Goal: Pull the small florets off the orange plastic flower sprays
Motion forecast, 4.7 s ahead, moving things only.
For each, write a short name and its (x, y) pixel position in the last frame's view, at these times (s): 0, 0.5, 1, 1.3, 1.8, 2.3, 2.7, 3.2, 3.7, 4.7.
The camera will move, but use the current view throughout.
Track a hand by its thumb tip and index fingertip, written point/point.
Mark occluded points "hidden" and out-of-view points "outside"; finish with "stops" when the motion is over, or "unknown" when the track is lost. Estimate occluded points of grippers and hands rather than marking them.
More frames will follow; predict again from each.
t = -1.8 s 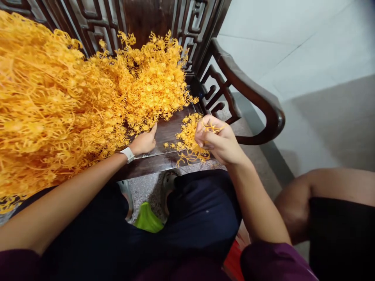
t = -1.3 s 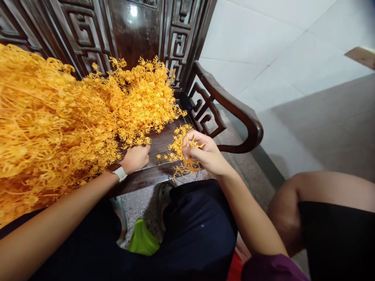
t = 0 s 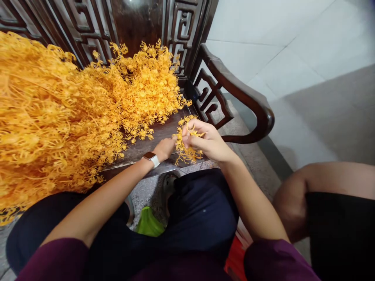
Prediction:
sparse orange plastic flower spray: (189, 148) (188, 146) (188, 145) (174, 170) (155, 163) (152, 167) (150, 166) (152, 162) (132, 186) (131, 179)
small orange floret: hidden hidden hidden hidden hidden hidden hidden hidden (155, 158) (180, 131)
left hand: (175, 148)/(176, 145) (176, 136)/(180, 136) unknown
right hand: (181, 138)/(186, 135) (195, 126)/(195, 126) (195, 121)/(181, 124) (180, 130)/(167, 119) (173, 129)/(165, 130) (151, 160)/(150, 150) (156, 155)/(158, 143) (153, 158)/(159, 152) (152, 158)/(156, 157) (179, 127)/(181, 128)

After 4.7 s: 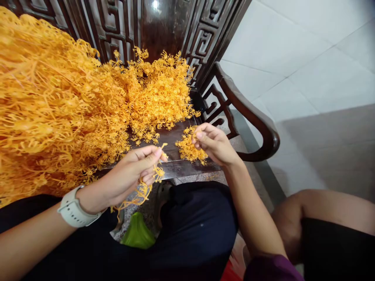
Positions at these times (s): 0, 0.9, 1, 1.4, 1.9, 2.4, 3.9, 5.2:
sparse orange plastic flower spray: (146, 183) (153, 192) (154, 190) (150, 188) (141, 164) (166, 173) (156, 204) (150, 172)
small orange floret: hidden (173, 157) (172, 157) (175, 155) (199, 140) hidden hidden hidden
left hand: (165, 149)/(166, 161) (168, 158)/(165, 165) (168, 157)/(164, 166) (173, 156)/(165, 159) (156, 140)/(155, 144) (164, 157)/(164, 136) (154, 196)/(166, 194) (142, 133)/(143, 129)
right hand: (196, 136)/(196, 137) (170, 165)/(171, 162) (168, 164)/(171, 162) (176, 154)/(177, 153) (196, 141)/(197, 142) (196, 141)/(195, 139) (194, 218)/(198, 220) (151, 169)/(150, 168)

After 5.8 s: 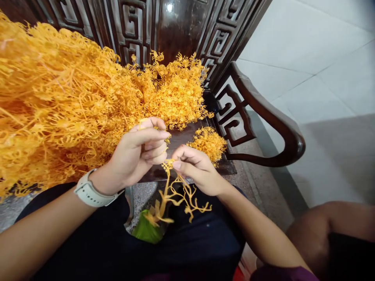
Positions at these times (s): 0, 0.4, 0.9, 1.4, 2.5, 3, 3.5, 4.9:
sparse orange plastic flower spray: (170, 183) (159, 195) (144, 166) (156, 154) (168, 177) hidden hidden hidden
small orange floret: (168, 165) (194, 148) (214, 136) hidden hidden hidden hidden hidden
left hand: (170, 137)/(164, 132) (202, 159)/(191, 163) (112, 96)/(105, 103) (148, 121)/(139, 124) (161, 130)/(159, 138) (169, 151)/(169, 148) (155, 153)/(162, 142) (160, 148)/(165, 140)

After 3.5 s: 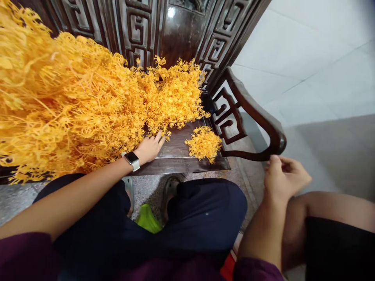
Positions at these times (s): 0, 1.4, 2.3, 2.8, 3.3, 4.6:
full orange plastic flower spray: hidden hidden (167, 103) (171, 115) (176, 131) (189, 120)
left hand: (157, 149)/(163, 138) (161, 144)/(166, 136) (168, 89)/(168, 95) unknown

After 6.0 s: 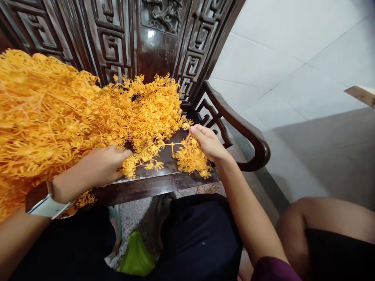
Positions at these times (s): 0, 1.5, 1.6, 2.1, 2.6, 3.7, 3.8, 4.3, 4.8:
full orange plastic flower spray: (155, 152) (150, 181) (148, 177) (131, 217) (144, 181) (144, 177) (140, 174) (139, 177) (144, 176)
small orange floret: hidden (153, 153) (153, 153) (161, 179) (197, 147) hidden hidden hidden hidden
right hand: (189, 126)/(191, 137) (152, 159)/(158, 163) (152, 161)/(158, 162) (160, 186)/(161, 184) (198, 147)/(201, 147) (147, 175)/(153, 172) (150, 173)/(156, 168) (162, 162)/(164, 158) (155, 165)/(160, 168)

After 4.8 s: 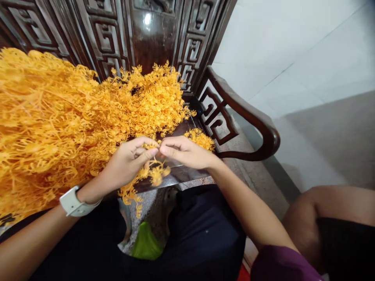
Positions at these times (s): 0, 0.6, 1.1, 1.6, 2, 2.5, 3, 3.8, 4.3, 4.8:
full orange plastic flower spray: (145, 170) (143, 179) (136, 196) (139, 178) (139, 177) (136, 180) (135, 186) (135, 181) (132, 189) (132, 184)
small orange floret: hidden (156, 147) (200, 130) (201, 136) hidden hidden hidden hidden hidden hidden
small orange floret: hidden hidden hidden hidden hidden (176, 128) (198, 133) hidden hidden hidden
small orange floret: hidden hidden hidden hidden hidden hidden hidden (165, 135) (208, 112) (197, 133)
left hand: (159, 153)/(155, 153) (163, 160)/(147, 171) (162, 168)/(145, 180) (156, 154)/(147, 166) (154, 152)/(150, 163) (158, 153)/(144, 170) (154, 157)/(154, 172) (152, 149)/(157, 157) (151, 162)/(147, 175) (151, 155)/(152, 165)
right hand: (155, 159)/(162, 162) (155, 150)/(162, 153) (199, 129)/(205, 132) (202, 135)/(206, 137) (166, 147)/(168, 145) (179, 119)/(186, 123) (198, 133)/(198, 132) (166, 134)/(169, 135) (203, 108)/(204, 116) (200, 133)/(199, 132)

